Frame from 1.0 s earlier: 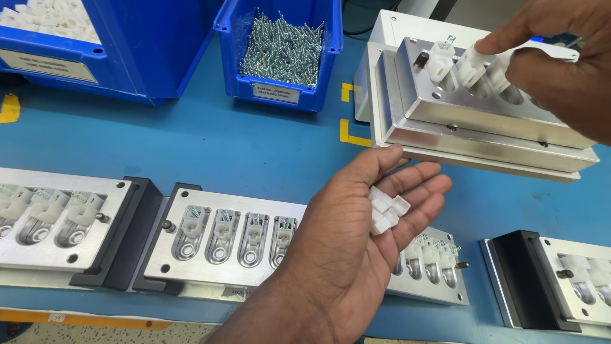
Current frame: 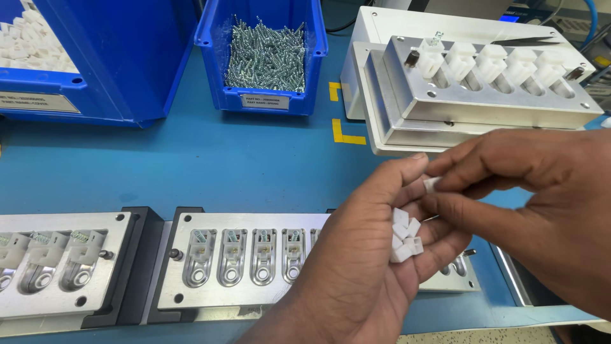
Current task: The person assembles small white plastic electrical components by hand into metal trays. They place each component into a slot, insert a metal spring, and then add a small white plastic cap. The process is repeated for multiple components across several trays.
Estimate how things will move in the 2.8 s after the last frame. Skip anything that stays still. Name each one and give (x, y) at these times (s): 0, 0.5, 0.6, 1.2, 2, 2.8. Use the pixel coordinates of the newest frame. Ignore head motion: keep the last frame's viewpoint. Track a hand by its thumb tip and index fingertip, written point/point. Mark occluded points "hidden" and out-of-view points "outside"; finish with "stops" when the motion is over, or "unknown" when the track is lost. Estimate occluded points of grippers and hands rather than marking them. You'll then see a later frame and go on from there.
handful of white plastic caps: (405, 236) (389, 233) (380, 230) (366, 222) (357, 215) hidden
small white plastic cap: (432, 184) (450, 23) (439, 35) (441, 42) (434, 46) (434, 46)
left hand: (411, 152)/(446, 174) (387, 153)/(426, 177) (376, 154)/(415, 176) (358, 146)/(394, 166) (319, 119)/(394, 157) (397, 186)/(415, 198)
right hand: (449, 197)/(444, 182) (469, 31)/(464, 20) (459, 36)/(453, 28) (474, 41)/(454, 41) (415, 178)/(406, 139) (437, 178)/(425, 173)

